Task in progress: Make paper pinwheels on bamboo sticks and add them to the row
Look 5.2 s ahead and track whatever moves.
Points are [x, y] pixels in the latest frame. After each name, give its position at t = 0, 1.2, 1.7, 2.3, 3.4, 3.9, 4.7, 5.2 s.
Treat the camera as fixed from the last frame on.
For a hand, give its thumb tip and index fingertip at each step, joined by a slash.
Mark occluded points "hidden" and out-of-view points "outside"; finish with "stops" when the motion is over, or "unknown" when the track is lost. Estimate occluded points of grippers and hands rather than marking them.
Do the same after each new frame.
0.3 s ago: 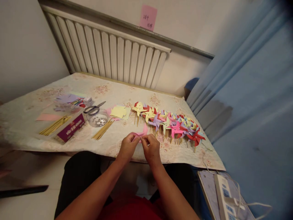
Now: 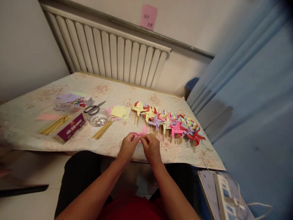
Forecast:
pink paper pinwheel: [141, 134] [141, 136] [142, 137] [143, 139] [133, 139] [126, 135] [122, 130] [121, 129]
left hand: [140, 137]/[138, 140] [139, 138]/[140, 140] [139, 139]/[137, 142] [139, 139]/[138, 142] [134, 138]/[132, 138] [127, 135]/[126, 134] [121, 128]/[123, 128] [120, 128]/[119, 129]
right hand: [143, 138]/[141, 141] [142, 139]/[140, 142] [140, 140]/[141, 137] [141, 140]/[140, 141] [144, 140]/[144, 143] [140, 148]/[138, 149] [129, 139]/[128, 141] unknown

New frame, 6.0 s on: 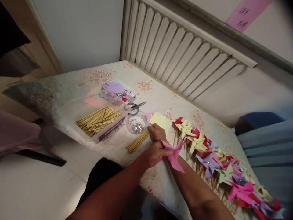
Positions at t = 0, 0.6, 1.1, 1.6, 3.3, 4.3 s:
pink paper pinwheel: [174, 154] [174, 156] [176, 157] [171, 146] [171, 144] hidden
bamboo stick: hidden hidden hidden [179, 170] [186, 171] [188, 173]
left hand: [174, 153]/[171, 150] [175, 155]/[171, 152] [177, 157]/[174, 153] [173, 146]/[173, 141] [172, 144]/[172, 142] unknown
right hand: [150, 131]/[148, 132] [156, 135]/[155, 137] [173, 165]/[171, 164] [179, 178]/[178, 183] [187, 168]/[186, 156] [189, 171]/[187, 161]

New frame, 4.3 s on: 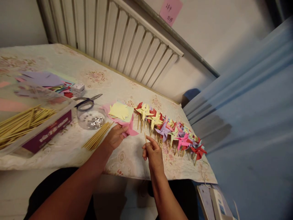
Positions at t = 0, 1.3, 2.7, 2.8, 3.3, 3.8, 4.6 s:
right hand: [146, 143]/[146, 137] [147, 143]/[147, 148] [147, 144]/[148, 149] [147, 144]/[148, 149] [149, 141]/[149, 145] [151, 140]/[151, 139] [142, 148]/[141, 146]

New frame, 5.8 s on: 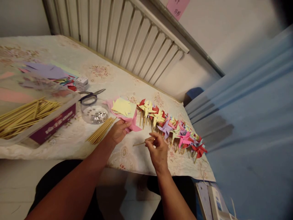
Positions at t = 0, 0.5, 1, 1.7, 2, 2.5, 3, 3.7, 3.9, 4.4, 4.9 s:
bamboo stick: [146, 142] [151, 155] [152, 156] [152, 157] [152, 157] [152, 157] [152, 158] [151, 156] [151, 155] [152, 156] [153, 157]
right hand: [147, 141]/[149, 136] [153, 137]/[151, 132] [154, 138]/[151, 138] [153, 139]/[150, 140] [153, 140]/[150, 140] [153, 140]/[151, 142] [153, 140]/[150, 142] [151, 142]/[149, 138] [151, 142]/[148, 140] [151, 141]/[150, 143] [153, 142]/[151, 143]

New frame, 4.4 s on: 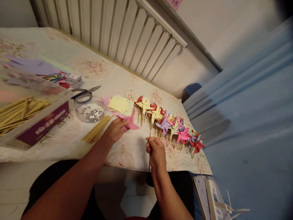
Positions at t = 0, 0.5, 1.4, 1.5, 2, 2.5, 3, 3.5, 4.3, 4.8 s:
pink paper pinwheel: [130, 122] [130, 123] [128, 139] [128, 139] [128, 138] [128, 138] [160, 164] [168, 175] [167, 182] [166, 182]
bamboo stick: [150, 153] [151, 155] [180, 186] [183, 189] [183, 189] [181, 185] [180, 191] [181, 200] [180, 204] [180, 205]
left hand: [130, 121]/[130, 118] [130, 122]/[131, 119] [130, 139]/[127, 135] [130, 139]/[126, 135] [131, 139]/[127, 135] [129, 139]/[126, 135] [166, 164]/[156, 163] [173, 174]/[165, 173] [173, 181]/[163, 177] [171, 180]/[163, 176]
right hand: [149, 138]/[148, 141] [151, 139]/[149, 141] [181, 162]/[175, 159] [183, 165]/[176, 161] [183, 164]/[177, 162] [180, 163]/[173, 157] [179, 169]/[171, 159] [178, 180]/[173, 173] [177, 189]/[173, 181] [176, 190]/[173, 181]

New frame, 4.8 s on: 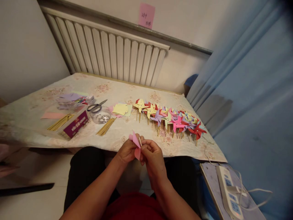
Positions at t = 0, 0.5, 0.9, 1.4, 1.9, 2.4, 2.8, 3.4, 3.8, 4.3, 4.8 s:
pink paper pinwheel: [136, 144] [136, 144] [137, 144] [137, 144] [136, 144] [137, 144] [142, 142] [135, 131] [134, 132] [131, 123] [129, 119]
bamboo stick: [144, 156] [144, 156] hidden hidden hidden hidden hidden [141, 147] [141, 147] [137, 137] [135, 134]
left hand: [140, 143]/[137, 143] [141, 143]/[138, 143] [141, 144]/[138, 143] [141, 144]/[137, 144] [142, 143]/[136, 144] [141, 144]/[138, 143] [142, 139]/[139, 139] [137, 131]/[135, 129] [136, 131]/[134, 130] [132, 122]/[131, 123] [129, 119]/[128, 120]
right hand: [141, 147]/[142, 144] [141, 148]/[142, 144] [141, 147]/[142, 143] [141, 146]/[141, 146] [140, 147]/[138, 147] [140, 147]/[141, 147] [142, 146]/[144, 147] [145, 155]/[145, 156] [145, 154]/[145, 158] [143, 144]/[141, 147] [139, 140]/[137, 141]

